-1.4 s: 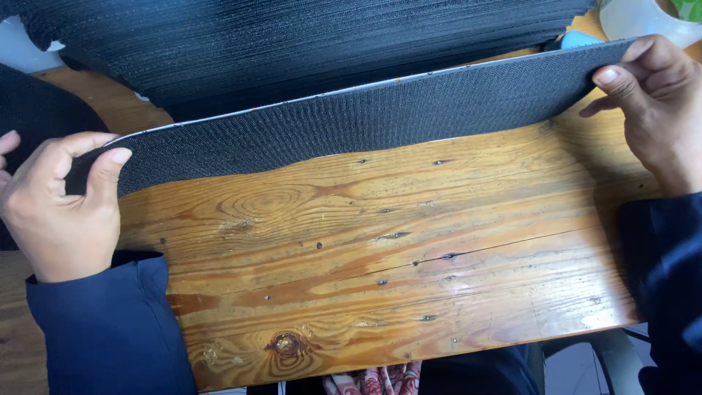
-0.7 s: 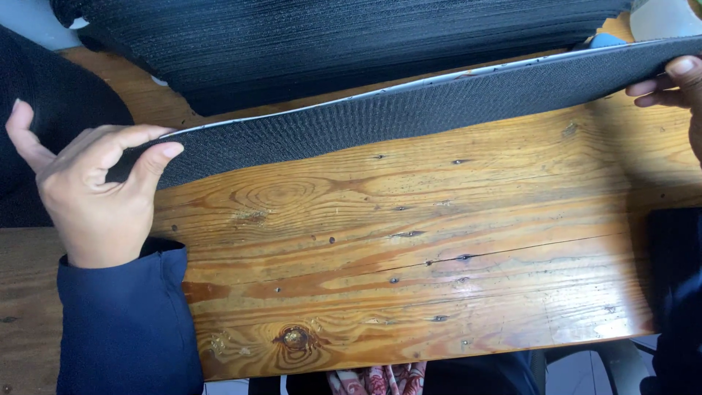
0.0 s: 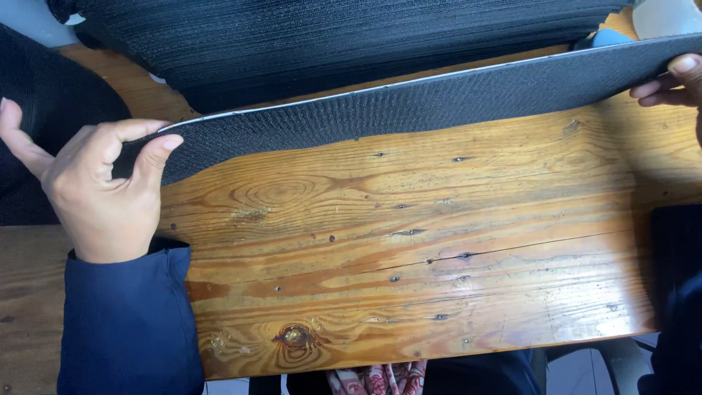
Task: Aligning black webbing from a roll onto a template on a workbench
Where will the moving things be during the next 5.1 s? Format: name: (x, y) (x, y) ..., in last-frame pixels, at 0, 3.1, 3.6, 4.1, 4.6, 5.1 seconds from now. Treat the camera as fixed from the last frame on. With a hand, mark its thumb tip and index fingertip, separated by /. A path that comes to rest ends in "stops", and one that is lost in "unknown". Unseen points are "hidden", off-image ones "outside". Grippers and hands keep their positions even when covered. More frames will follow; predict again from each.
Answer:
black template strip with logo: (428, 79) (436, 96) (438, 141) (432, 172) (423, 172) (423, 173)
black webbing strip: (384, 112) (392, 116) (279, 159) (174, 198) (175, 197) (183, 194)
left hand: (176, 124)/(160, 135) (176, 135)/(173, 151) (181, 177)/(192, 208) (221, 238)/(233, 251) (229, 234)/(235, 241) (230, 234)/(231, 237)

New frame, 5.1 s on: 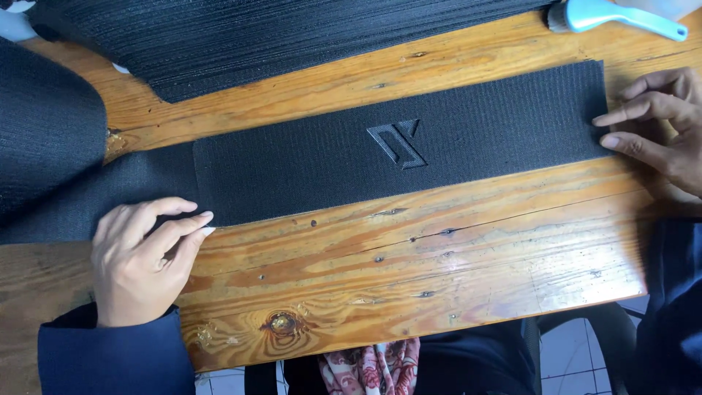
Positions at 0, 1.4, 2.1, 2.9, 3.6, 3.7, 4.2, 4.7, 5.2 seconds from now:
right hand: (607, 140)/(606, 118) (609, 142)/(613, 97) (609, 144)/(612, 98) (607, 142)/(613, 99) (607, 135)/(622, 102) (608, 135)/(627, 105) (603, 124)/(621, 113) (591, 128)/(614, 87) (599, 121)/(629, 76)

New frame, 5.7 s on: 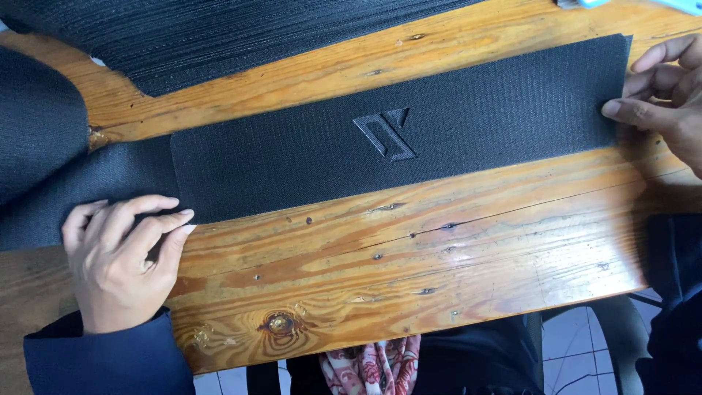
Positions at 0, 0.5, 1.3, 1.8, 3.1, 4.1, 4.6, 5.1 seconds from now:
black template strip with logo: (391, 134) (389, 136) (387, 136) (411, 115) outside (394, 19) (392, 9) (387, 10)
black webbing strip: (129, 171) (127, 172) (124, 172) (142, 166) (353, 55) (368, 63) (366, 61) (362, 63)
left hand: (182, 216)/(184, 222) (181, 218)/(182, 223) (180, 216)/(179, 223) (205, 206)/(210, 215) (99, 74)/(111, 65) (64, 77)/(86, 82) (68, 79)/(81, 79) (112, 91)/(71, 73)
right hand: (608, 108)/(642, 65) (605, 113)/(639, 70) (600, 114)/(644, 81) (625, 78)/(657, 50) outside/(650, 7) (619, 24)/(621, 9) (620, 13)/(627, 12) (627, 11)/(639, 10)

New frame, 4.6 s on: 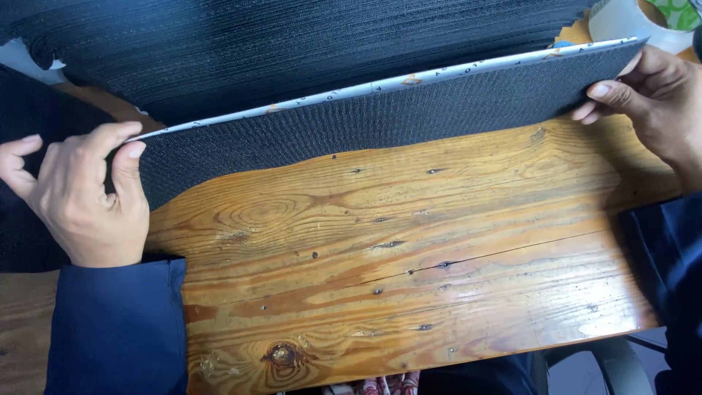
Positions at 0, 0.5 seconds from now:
left hand: (130, 137)/(137, 135) (160, 145)/(130, 131)

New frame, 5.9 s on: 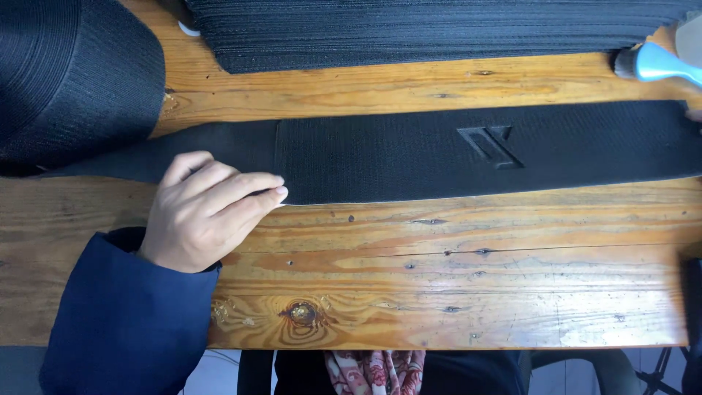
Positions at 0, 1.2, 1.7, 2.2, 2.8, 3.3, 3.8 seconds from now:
black template strip with logo: (490, 149) (480, 150) (476, 150) (467, 154) (452, 153) (464, 149) (469, 153)
large roll of black webbing: (66, 71) (66, 71) (66, 71) (66, 71) (66, 71) (66, 71) (69, 101)
black webbing strip: (230, 143) (227, 133) (222, 132) (217, 138) (216, 143) (209, 129) (218, 154)
left hand: (277, 187)/(279, 197) (278, 183)/(278, 193) (278, 181)/(275, 195) (281, 186)/(275, 194) (285, 192)/(276, 197) (276, 197)/(266, 169) (12, 86)/(4, 33)

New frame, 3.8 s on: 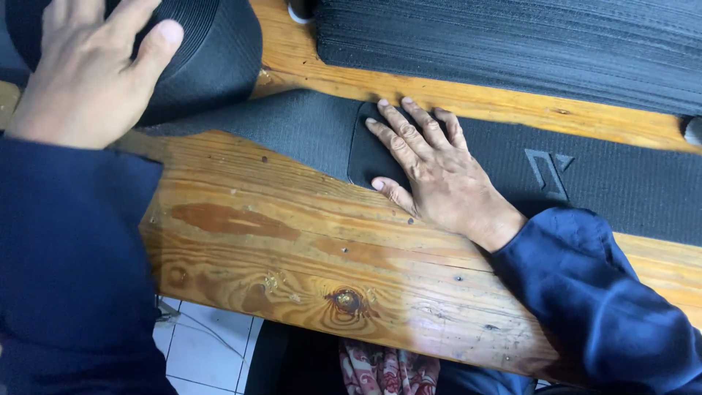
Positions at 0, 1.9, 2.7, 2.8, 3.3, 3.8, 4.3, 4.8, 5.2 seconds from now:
black template strip with logo: (547, 176) (634, 223) (663, 214) (664, 213) (665, 212) (665, 216) (669, 211) (648, 191) (650, 194)
large roll of black webbing: (170, 55) (153, 74) (200, 68) stops
black webbing strip: (307, 129) (376, 172) (393, 188) (404, 186) (426, 204) (426, 194) (406, 195) (396, 209) (399, 212)
left hand: (163, 30)/outside (157, 65)/outside (358, 227)/(337, 210) (372, 214)/(365, 191) (424, 183)/(438, 141) (410, 202)/(431, 145) (473, 119)/(478, 109) (437, 174)/(423, 151) (443, 166)/(430, 154)
right hand: (375, 184)/(371, 123) (456, 228)/(451, 166) (479, 236)/(469, 173) (480, 236)/(470, 172) (479, 232)/(473, 170) (477, 235)/(472, 172) (477, 237)/(470, 174) (473, 236)/(463, 172) (473, 237)/(462, 175)

